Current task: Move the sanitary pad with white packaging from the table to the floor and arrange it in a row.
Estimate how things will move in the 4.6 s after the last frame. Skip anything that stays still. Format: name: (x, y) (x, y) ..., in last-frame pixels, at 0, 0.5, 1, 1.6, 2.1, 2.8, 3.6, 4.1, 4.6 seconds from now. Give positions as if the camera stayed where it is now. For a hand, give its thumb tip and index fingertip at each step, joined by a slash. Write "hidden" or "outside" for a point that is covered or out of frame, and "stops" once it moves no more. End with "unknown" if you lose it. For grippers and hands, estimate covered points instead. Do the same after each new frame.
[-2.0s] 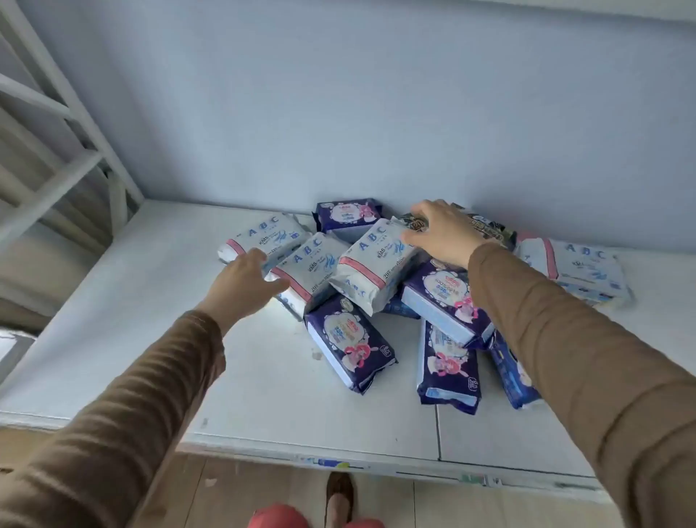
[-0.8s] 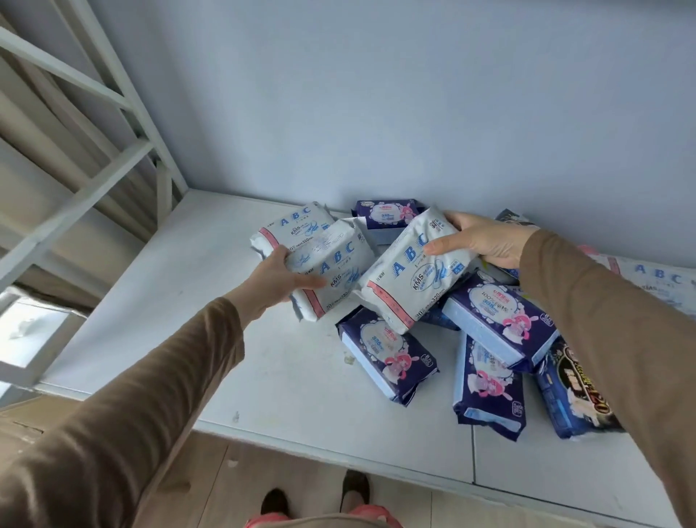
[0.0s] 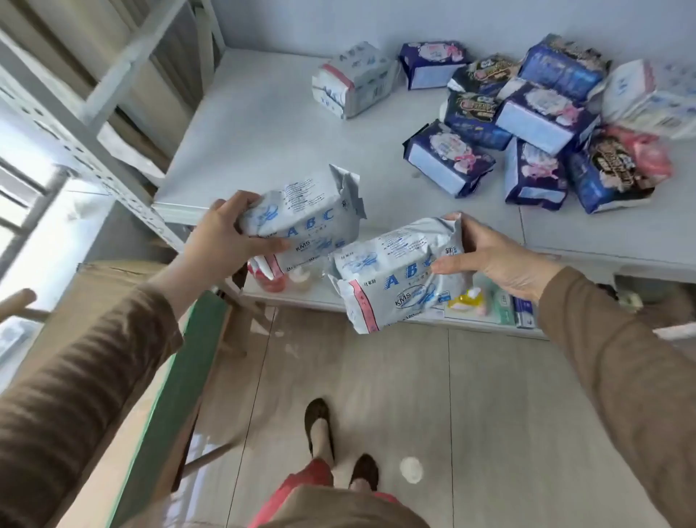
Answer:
white ABC sanitary pad pack: (304, 221) (283, 355) (295, 356) (326, 327) stops
white ABC sanitary pad pack: (398, 274) (350, 398) (325, 390) (327, 362) (322, 343) stops
left hand: (291, 245)/(265, 205) (274, 369)/(259, 333) (287, 366)/(278, 346) (312, 334)/(312, 316) (293, 332)/(302, 313) (301, 374)/(303, 357) (333, 238)/(328, 206) (340, 109)/(324, 85) (359, 71)/(322, 58)
right hand: (435, 273)/(429, 234) (368, 407)/(377, 367) (341, 399)/(345, 384) (341, 372)/(343, 361) (336, 353)/(338, 341) (345, 373)/(349, 358) (414, 248)/(421, 226) (428, 130)/(437, 111) (442, 71)/(443, 58)

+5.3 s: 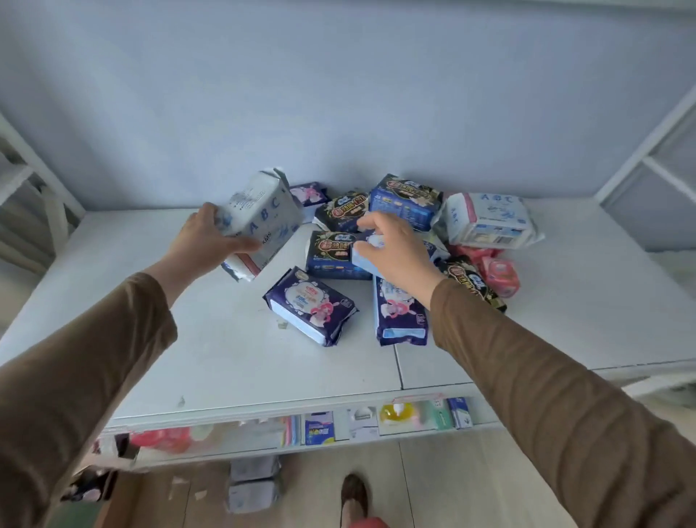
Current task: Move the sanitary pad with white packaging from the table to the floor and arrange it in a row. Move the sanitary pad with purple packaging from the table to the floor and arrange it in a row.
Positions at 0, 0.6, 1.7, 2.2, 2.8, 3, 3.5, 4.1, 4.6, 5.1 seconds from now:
white ABC sanitary pad pack: (259, 222) (421, 215) (373, 338) outside outside outside outside stops
white ABC sanitary pad pack: (489, 220) (487, 220) (522, 313) outside outside outside outside outside outside outside
left hand: (261, 245)/(228, 225) (433, 222)/(395, 215) (384, 378)/(346, 338) outside outside outside outside/(235, 520) outside outside outside
right hand: (356, 243)/(359, 227) (515, 207)/(525, 191) (549, 340)/(573, 301) outside outside outside outside outside outside outside

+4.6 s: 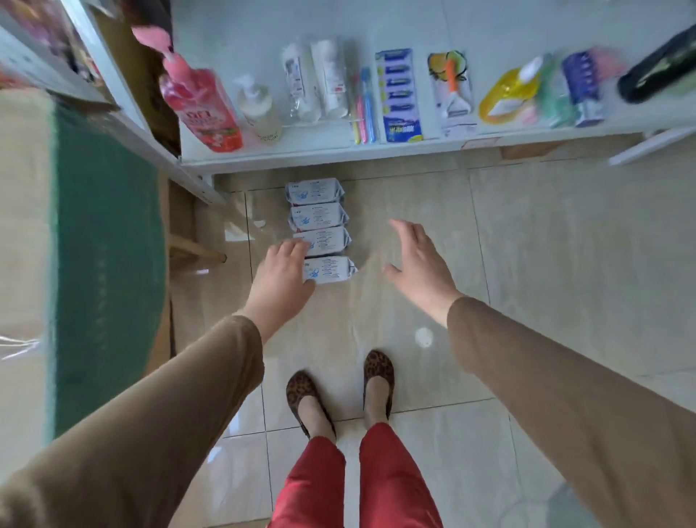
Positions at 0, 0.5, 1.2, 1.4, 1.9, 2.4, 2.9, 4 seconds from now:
purple sanitary pad pack: outside outside outside outside outside outside outside (385, 199)
purple sanitary pad pack: outside outside outside outside outside outside outside (435, 228)
left hand: (309, 279)/(304, 243) (584, 41)/outside outside outside outside outside outside (373, 211)/(365, 197)
right hand: (390, 264)/(394, 222) outside unknown

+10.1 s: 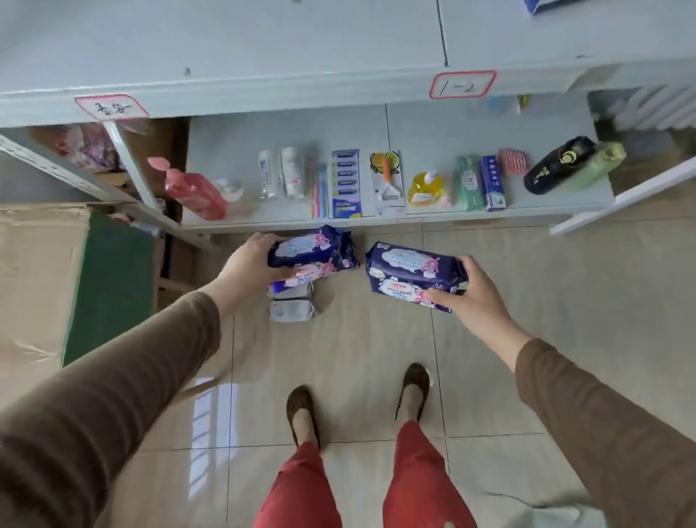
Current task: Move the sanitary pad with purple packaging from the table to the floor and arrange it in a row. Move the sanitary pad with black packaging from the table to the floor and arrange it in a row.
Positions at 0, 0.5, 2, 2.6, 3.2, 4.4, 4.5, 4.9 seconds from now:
purple sanitary pad pack: (312, 257) (326, 290) (340, 279) stops
purple sanitary pad pack: (415, 277) (362, 321) (339, 295) stops
left hand: (298, 273)/(287, 246) (316, 299)/(309, 285) (308, 301)/(311, 288) (329, 276)/(323, 241) (532, 87)/(518, 34) outside outside outside
right hand: (423, 293)/(441, 268) (372, 335)/(379, 318) (355, 310)/(359, 289) (394, 264)/(407, 233) (633, 83)/(646, 35) outside outside outside

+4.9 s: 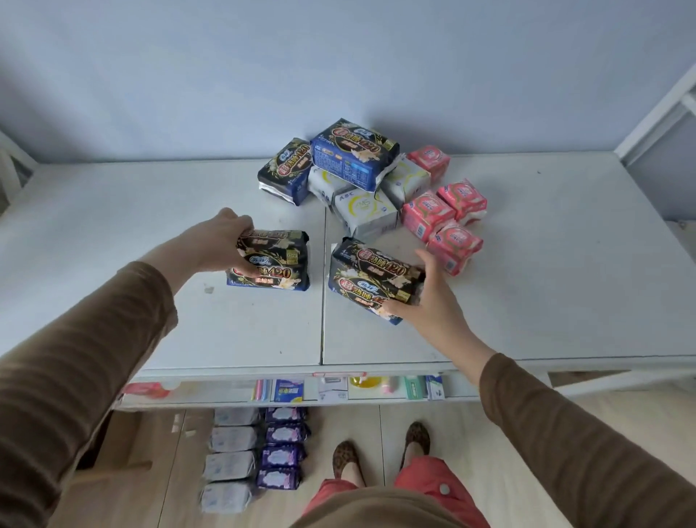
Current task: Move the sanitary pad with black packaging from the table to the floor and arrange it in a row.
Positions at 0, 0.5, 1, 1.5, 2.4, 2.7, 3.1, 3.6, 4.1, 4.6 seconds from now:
black and blue sanitary pad pack: (269, 259) (285, 344) outside (290, 506) (330, 418) stops
black and blue sanitary pad pack: (375, 279) (405, 363) outside outside (335, 453) (326, 443) stops
left hand: (258, 278)/(251, 243) (262, 366)/(252, 335) outside/(262, 509) (277, 516)/(272, 496) (317, 416)/(319, 403) (312, 420)/(314, 401) (303, 436)/(306, 418) (303, 488)/(306, 464) (346, 524)/(343, 471) (341, 341)/(334, 305)
right hand: (384, 307)/(411, 256) (409, 397)/(427, 361) outside outside (347, 462)/(353, 449) (340, 449)/(343, 436) (340, 450)/(352, 428) (360, 502)/(365, 471) outside/(435, 491) (420, 341)/(428, 303)

